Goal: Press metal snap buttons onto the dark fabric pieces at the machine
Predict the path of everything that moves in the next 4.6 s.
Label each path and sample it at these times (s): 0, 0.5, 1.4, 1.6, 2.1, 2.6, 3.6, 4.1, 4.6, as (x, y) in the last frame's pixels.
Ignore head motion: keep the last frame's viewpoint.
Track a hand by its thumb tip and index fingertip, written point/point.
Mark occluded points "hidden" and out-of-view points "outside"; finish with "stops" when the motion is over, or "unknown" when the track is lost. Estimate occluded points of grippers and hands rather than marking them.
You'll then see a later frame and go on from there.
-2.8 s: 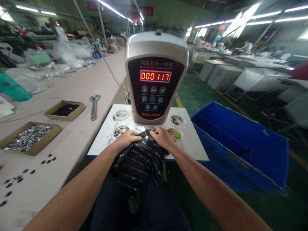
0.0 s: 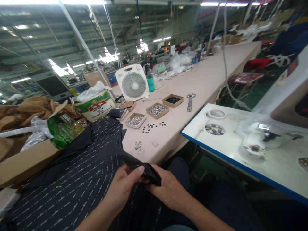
dark printed fabric piece: (113, 180) (160, 176) (190, 180) (191, 182) (203, 195) (205, 193) (183, 184) (183, 188) (186, 195)
left hand: (143, 166)/(144, 166) (185, 156)/(186, 125) (196, 151)/(196, 152) (191, 164)/(196, 146) (205, 171)/(205, 174) (208, 167)/(205, 166) (178, 178)/(177, 180) (177, 192)/(180, 187) unknown
right hand: (146, 188)/(140, 170) (192, 155)/(189, 154) (215, 169)/(209, 166) (212, 167)/(208, 166) (215, 174)/(205, 160) (215, 168)/(208, 159) (175, 157)/(173, 153) (148, 135)/(147, 133) (149, 132)/(148, 133)

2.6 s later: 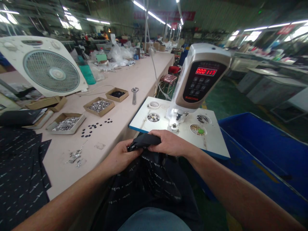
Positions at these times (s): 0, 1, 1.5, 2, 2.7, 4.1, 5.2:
dark printed fabric piece: (143, 173) (127, 175) (132, 176) (134, 182) (138, 193) (140, 203) (131, 197)
black snap button: hidden hidden (87, 133) (87, 130) (133, 171) (135, 183) hidden
left hand: (144, 150)/(144, 149) (126, 170)/(125, 172) (129, 182)/(131, 177) unknown
right hand: (150, 148)/(146, 143) (116, 152)/(116, 148) (90, 136)/(88, 135) (89, 132)/(89, 135) (136, 176)/(133, 169) (139, 186)/(130, 177) (140, 186)/(130, 176)

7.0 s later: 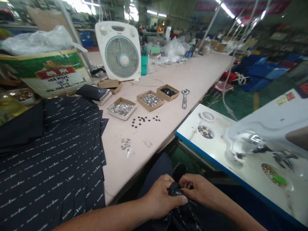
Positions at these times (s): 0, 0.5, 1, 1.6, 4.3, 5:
dark printed fabric piece: (180, 210) (179, 203) (179, 198) (181, 201) hidden hidden
silver snap part: hidden hidden (131, 139) (132, 138) (245, 158) (243, 159)
left hand: (187, 201)/(178, 201) (187, 199)/(177, 200) (193, 206)/(191, 203) (192, 210)/(191, 205) unknown
right hand: (181, 190)/(181, 192) (157, 149)/(154, 149) (134, 135)/(133, 137) (134, 136)/(134, 138) (261, 157)/(268, 158) (267, 157)/(265, 159)

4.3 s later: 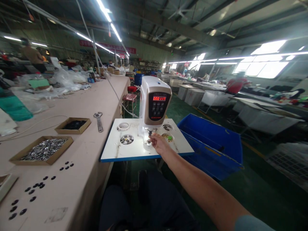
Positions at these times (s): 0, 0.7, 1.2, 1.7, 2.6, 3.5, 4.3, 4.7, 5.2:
dark printed fabric piece: hidden hidden (169, 201) (162, 184) (163, 174) (155, 156) (155, 155) (154, 156) (153, 157)
right hand: (151, 136)/(153, 134) (153, 134)/(153, 135) (157, 191)/(146, 176) (162, 166)/(155, 160) (156, 155)/(155, 158) (152, 141)/(152, 142) (152, 138)/(149, 139) (151, 135)/(149, 138) (150, 137)/(149, 137)

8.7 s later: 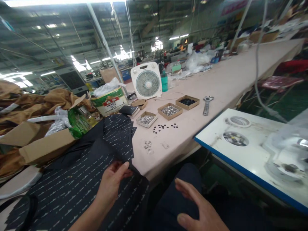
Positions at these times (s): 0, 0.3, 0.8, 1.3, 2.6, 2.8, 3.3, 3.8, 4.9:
dark printed fabric piece: (101, 180) (137, 174) (194, 194) (201, 200) (209, 210) (206, 207) (208, 202) (201, 202) hidden
left hand: (129, 162)/(128, 163) (165, 172)/(163, 163) (197, 190)/(202, 156) (198, 168)/(200, 170) (213, 200)/(207, 200) (210, 195)/(204, 197) (188, 189)/(183, 189) (191, 207)/(190, 197) unknown

